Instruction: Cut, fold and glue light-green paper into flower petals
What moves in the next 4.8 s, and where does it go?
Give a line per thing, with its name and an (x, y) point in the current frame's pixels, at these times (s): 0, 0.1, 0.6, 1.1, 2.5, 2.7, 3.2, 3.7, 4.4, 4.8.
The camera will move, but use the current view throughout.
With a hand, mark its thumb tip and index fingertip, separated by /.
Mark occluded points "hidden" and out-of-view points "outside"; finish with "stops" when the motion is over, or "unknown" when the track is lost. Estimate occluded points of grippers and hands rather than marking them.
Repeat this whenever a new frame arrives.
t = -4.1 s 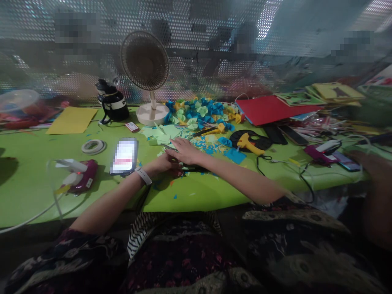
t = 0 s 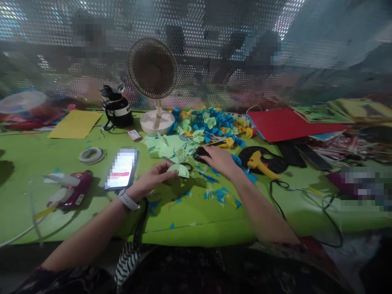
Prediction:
light-green paper flower: (179, 170) (180, 170) (177, 166) (177, 167) (176, 175) (177, 175) (171, 183) (177, 169) stops
left hand: (178, 172)/(175, 172) (178, 172)/(175, 171) (177, 168)/(175, 168) (177, 170)/(176, 169) (179, 181)/(180, 169) (180, 185)/(182, 168) (178, 173)/(179, 164) (175, 169)/(180, 164) (172, 168)/(176, 162) (172, 169)/(176, 163)
right hand: (203, 156)/(202, 146) (202, 155)/(202, 143) (186, 170)/(184, 170) (184, 172)/(183, 173) (182, 180)/(174, 174) (182, 175)/(177, 171) (180, 174)/(180, 173) (175, 183)/(179, 184) (180, 169)/(184, 167) (180, 169)/(183, 168)

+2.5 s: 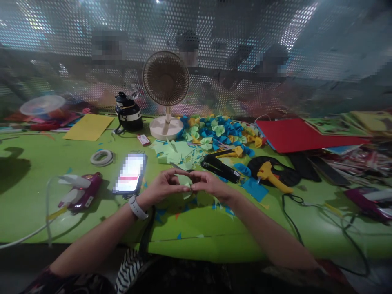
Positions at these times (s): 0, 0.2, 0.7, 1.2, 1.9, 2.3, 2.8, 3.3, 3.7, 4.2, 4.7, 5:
light-green paper flower: (184, 182) (185, 183) (179, 191) (185, 176) stops
left hand: (188, 189)/(189, 176) (189, 194)/(190, 176) (187, 181)/(187, 172) (184, 176)/(188, 171) (181, 175)/(184, 169) (181, 176)/(184, 170) (181, 180)/(187, 173) (184, 178)/(184, 170) (184, 176)/(182, 172) (182, 176)/(184, 170) stops
right hand: (191, 189)/(183, 181) (191, 183)/(185, 179) (189, 182)/(188, 181) (183, 190)/(187, 192) (189, 176)/(193, 175) (189, 177)/(192, 175) (189, 180)/(189, 177) (191, 178)/(189, 172) (191, 177)/(187, 174) stops

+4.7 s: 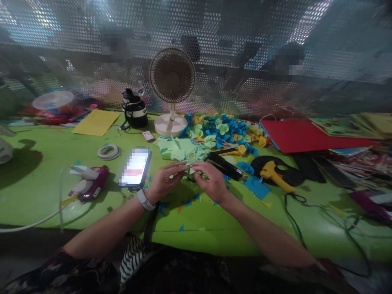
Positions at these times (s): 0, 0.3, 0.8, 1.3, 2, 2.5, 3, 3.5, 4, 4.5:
right hand: (195, 172)/(190, 171) (194, 172)/(189, 171) (195, 171)/(189, 165) (199, 165)/(196, 160) (199, 164)/(196, 162) (198, 165)/(196, 162) (199, 165)/(195, 162) (198, 166)/(194, 164) (196, 172)/(191, 167) (195, 173)/(188, 169)

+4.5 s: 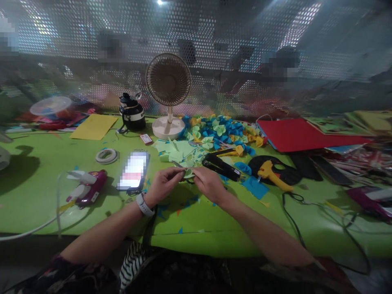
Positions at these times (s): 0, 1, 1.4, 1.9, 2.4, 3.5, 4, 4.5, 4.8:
left hand: (184, 174)/(187, 170) (180, 170)/(182, 168) (184, 175)/(187, 172) (178, 176)/(187, 169) (180, 178)/(186, 171) (179, 178)/(182, 175) (178, 180)/(179, 181) (189, 197)/(184, 167) (186, 184)/(184, 161)
right hand: (193, 175)/(186, 171) (195, 173)/(188, 172) (194, 175)/(186, 171) (196, 175)/(187, 170) (194, 175)/(186, 170) (193, 176)/(189, 174) (190, 181)/(183, 174) (178, 201)/(182, 166) (186, 183)/(184, 163)

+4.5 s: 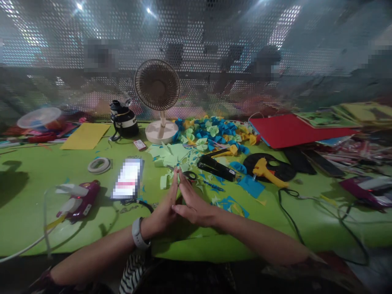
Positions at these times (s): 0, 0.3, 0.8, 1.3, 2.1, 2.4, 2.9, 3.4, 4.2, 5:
light-green paper flower: (178, 180) (178, 176) (181, 175) (180, 183) (182, 196) stops
black-handled scissors: (186, 174) (186, 174) (186, 174) (186, 174) (184, 180) (182, 181) (184, 181) (182, 172) (183, 165) (179, 167)
small folded light-green paper piece: (165, 181) (165, 181) (165, 181) (165, 181) (168, 176) (169, 177) (174, 170) (175, 171) (179, 176) (178, 183)
left hand: (184, 201)/(177, 171) (181, 188)/(178, 165) (178, 180)/(181, 175) (164, 165)/(164, 163) (167, 173)/(162, 175) (168, 169)/(167, 170) (168, 168)/(168, 163) (172, 170)/(172, 167) (182, 180)/(179, 174) (183, 184)/(179, 187)
right hand: (173, 207)/(175, 171) (181, 187)/(178, 168) (188, 178)/(183, 178) (190, 184)/(186, 184) (192, 178)/(193, 176) (189, 182)/(190, 178) (195, 185)/(197, 181) (193, 179)/(196, 174) (187, 174)/(193, 156) (186, 177)/(188, 159)

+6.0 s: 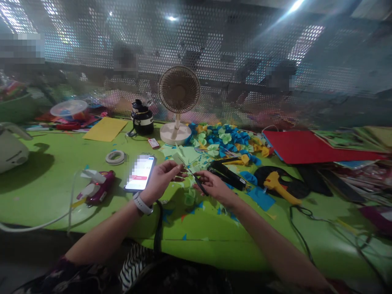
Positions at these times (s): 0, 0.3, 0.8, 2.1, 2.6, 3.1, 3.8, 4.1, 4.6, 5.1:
small folded light-green paper piece: (185, 169) (185, 169) (184, 167) (181, 163) (182, 165) (183, 166) (183, 167) (183, 168) (179, 171) (177, 172)
left hand: (184, 166)/(181, 169) (183, 166)/(180, 170) (183, 166)/(180, 169) (178, 160)/(176, 164) (180, 162)/(178, 167) (180, 163)/(179, 167) (181, 163)/(179, 168) (181, 164)/(179, 168) (172, 160)/(184, 162) (175, 162)/(181, 163)
right hand: (191, 190)/(194, 176) (191, 191)/(195, 177) (191, 189)/(195, 178) (191, 189)/(196, 180) (190, 189)/(195, 180) (190, 189)/(195, 181) (190, 189)/(190, 178) (190, 189)/(190, 179) (187, 190)/(188, 187) (187, 191)/(189, 189)

